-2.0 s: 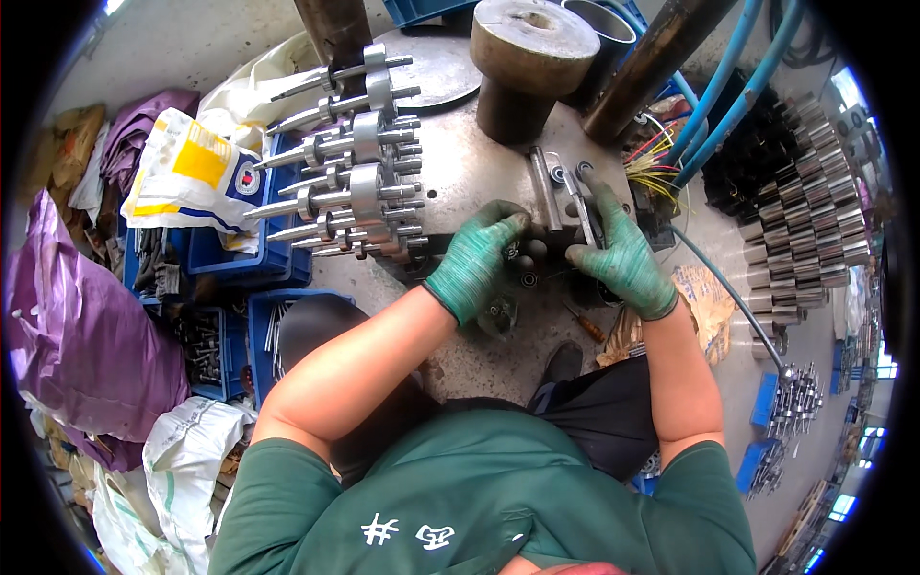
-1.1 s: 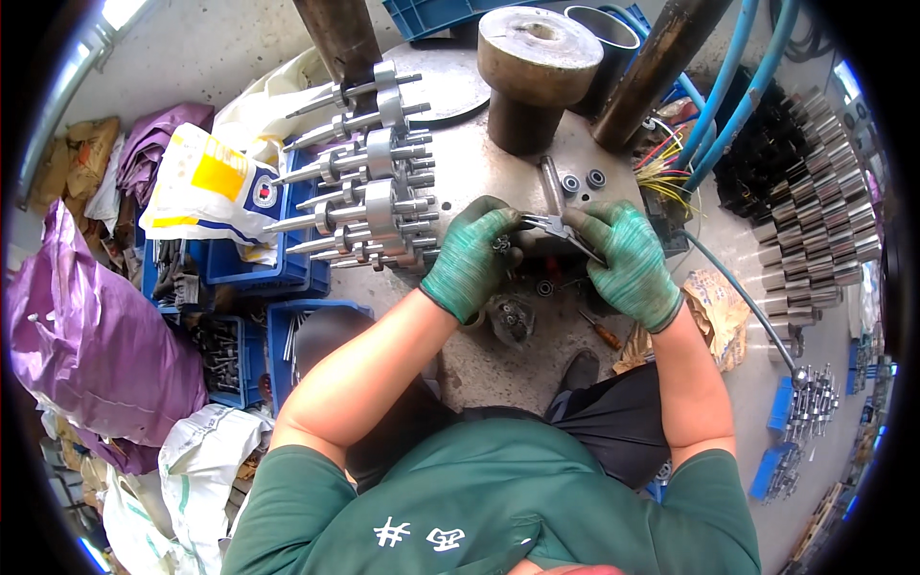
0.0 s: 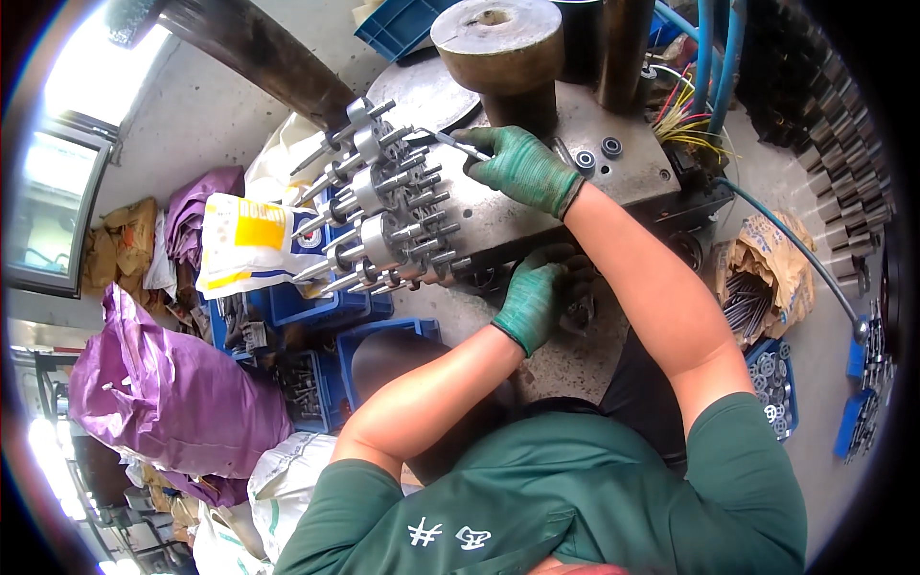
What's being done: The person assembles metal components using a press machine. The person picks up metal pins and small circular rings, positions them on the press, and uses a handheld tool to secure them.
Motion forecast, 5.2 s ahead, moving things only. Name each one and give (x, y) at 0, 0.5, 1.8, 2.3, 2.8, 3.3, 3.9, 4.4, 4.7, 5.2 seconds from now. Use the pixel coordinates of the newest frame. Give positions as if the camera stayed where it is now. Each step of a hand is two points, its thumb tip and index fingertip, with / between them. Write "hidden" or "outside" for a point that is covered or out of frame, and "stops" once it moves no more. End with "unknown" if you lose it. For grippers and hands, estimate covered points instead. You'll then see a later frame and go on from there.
metal snap ring pliers: (460, 147) (452, 157) (603, 208) (604, 224) (598, 223) (607, 202) (590, 203) (575, 214) (571, 213) (497, 169)
bunch of small snap rings: hidden hidden (587, 267) (584, 278) (575, 271) (581, 270) (528, 233) (527, 235) (523, 235) hidden
small snap ring: hidden hidden (585, 235) (591, 248) (589, 244) (589, 245) (528, 202) (530, 205) (526, 206) (456, 145)
left hand: (567, 267)/(574, 247) (561, 261)/(571, 254) (582, 239)/(584, 226) (582, 239)/(593, 237) (579, 245)/(587, 234) (576, 236)/(589, 236) (521, 200)/(525, 200) (519, 201)/(519, 203) (514, 203)/(516, 204) (582, 295)/(589, 273)
right hand: (467, 170)/(451, 143) (454, 182)/(443, 146) (603, 241)/(597, 210) (608, 246)/(593, 216) (610, 248)/(580, 195) (601, 245)/(581, 193) (622, 239)/(591, 178) (620, 236)/(580, 197) (618, 231)/(576, 193) (506, 191)/(494, 162)

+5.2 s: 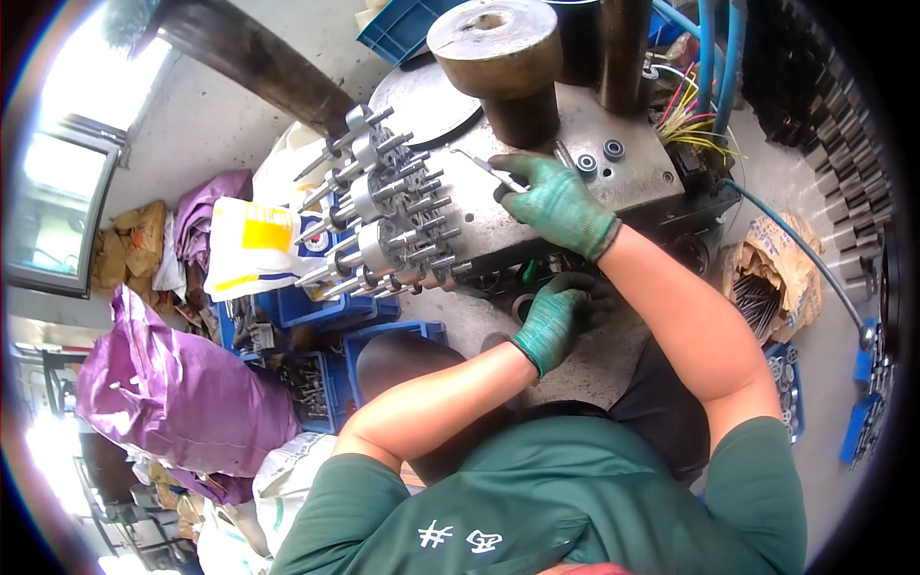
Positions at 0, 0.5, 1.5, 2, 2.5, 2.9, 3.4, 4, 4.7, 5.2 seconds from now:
metal snap ring pliers: (496, 174) (461, 176) (464, 209) (566, 151) (596, 206) (589, 215) (611, 188) (586, 202) (565, 222) (552, 202)
bunch of small snap rings: hidden hidden hidden (566, 277) (570, 268) (569, 272) (567, 278) (557, 272) (518, 240) (526, 251)
small snap ring: (454, 151) (427, 156) hidden hidden hidden hidden hidden hidden hidden hidden
small snap ring: hidden hidden hidden hidden (575, 241) (580, 248) (580, 241) (566, 237) (519, 215) (504, 184)
left hand: (584, 299)/(591, 278) (579, 275)/(583, 266) (583, 296)/(585, 282) (562, 253)/(566, 243) (563, 242)/(572, 230) (574, 255)/(576, 242) (566, 249)/(574, 237) (558, 238)/(560, 236) (509, 214)/(507, 213) (526, 237)/(527, 224)
right hand: (505, 196)/(493, 167) (474, 198)/(459, 169) (447, 195)/(443, 200) (556, 186)/(548, 167) (591, 243)/(584, 213) (593, 247)/(587, 222) (589, 244)/(583, 214) (585, 256)/(573, 207) (613, 242)/(569, 205) (590, 227)/(555, 190)

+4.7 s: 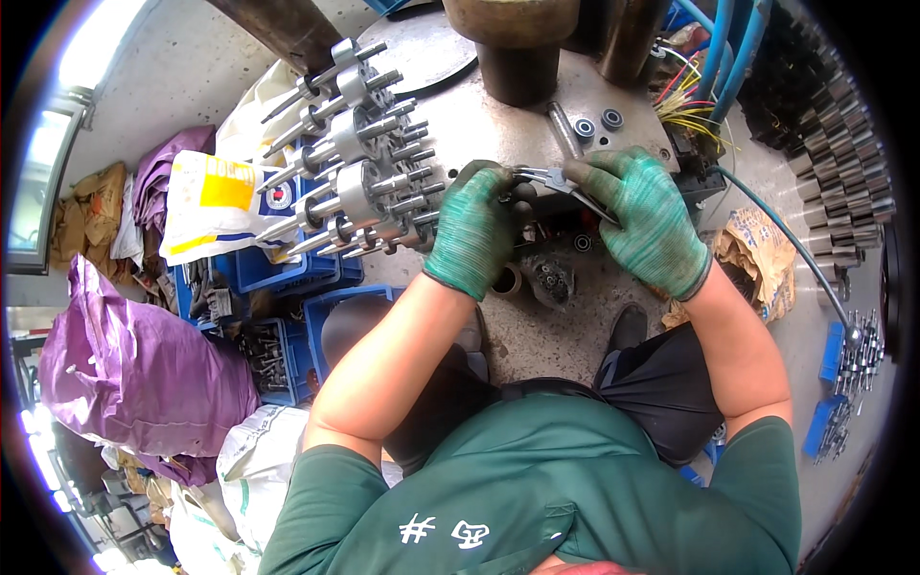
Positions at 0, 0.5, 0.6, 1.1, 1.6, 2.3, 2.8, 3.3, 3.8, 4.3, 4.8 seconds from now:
metal snap ring pliers: (565, 184) (550, 163) (538, 152) (447, 137) (444, 138) (434, 140) (430, 143) (422, 144) (482, 139) (598, 110) (636, 77)
small snap ring: (515, 172) (501, 139) (491, 122) (433, 122) (428, 124) (422, 125) (422, 122) hidden hidden hidden hidden
left hand: (501, 172)/(499, 170) (517, 198)/(518, 185) (545, 235)/(546, 212) (551, 266)/(565, 249) (553, 263)/(569, 251) (556, 264)/(567, 253) (559, 280)/(565, 267) (564, 261)/(571, 250) (563, 263)/(573, 246) (541, 246)/(544, 242) (540, 250)/(540, 250)
right hand: (613, 211)/(573, 166) (589, 193)/(556, 150) (562, 174)/(542, 134) (469, 149)/(455, 146) (474, 151)/(456, 155) (460, 156)/(455, 158) (438, 168)/(438, 171) (436, 171)/(441, 170) (511, 160)/(504, 122) (613, 107)/(625, 77) (674, 178)/(667, 135)

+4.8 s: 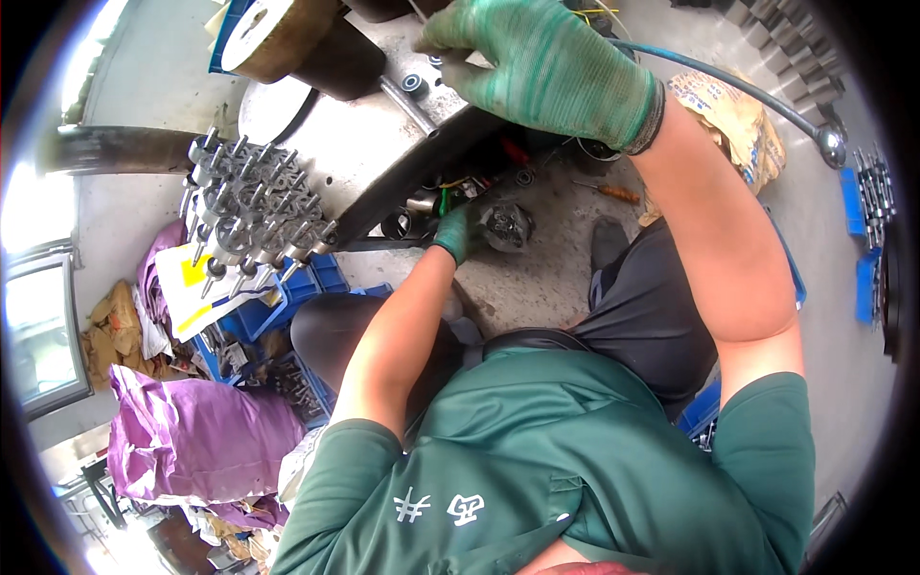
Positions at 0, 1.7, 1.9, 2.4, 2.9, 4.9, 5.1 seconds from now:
metal snap ring pliers: (420, 11) (430, 58) stops
left hand: (476, 203)/(481, 203) (426, 339)/(421, 305) (290, 369)/(296, 359) (401, 381)/(394, 383) (299, 328)/(296, 320) (454, 430)/(450, 429) (450, 438)/(434, 434)
right hand: (455, 83)/(426, 50) (611, 127)/(591, 111) (574, 141)/(548, 127) (608, 143)/(597, 130) (591, 139)/(577, 130) (618, 110)/(607, 105) (611, 120)/(602, 115)

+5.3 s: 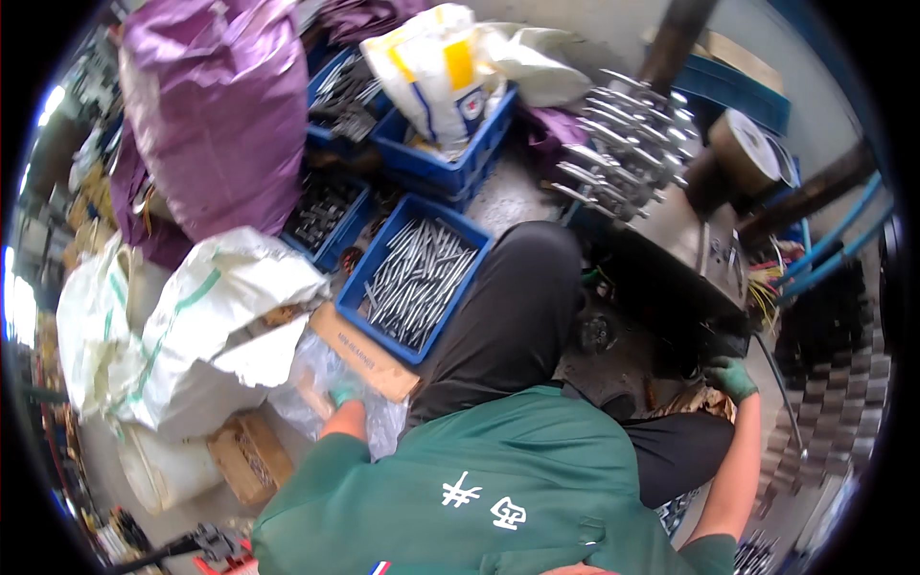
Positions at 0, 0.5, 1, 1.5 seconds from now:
wrapped roll of bearings: hidden hidden (634, 290) (710, 313)
left hand: (317, 445)/(313, 424) (360, 371)/(359, 356) (610, 291)/(635, 263) (728, 270)/(715, 285)
right hand: (713, 378)/(708, 372) (703, 377)/(702, 363) (679, 345)/(678, 291) (712, 319)/(698, 305)

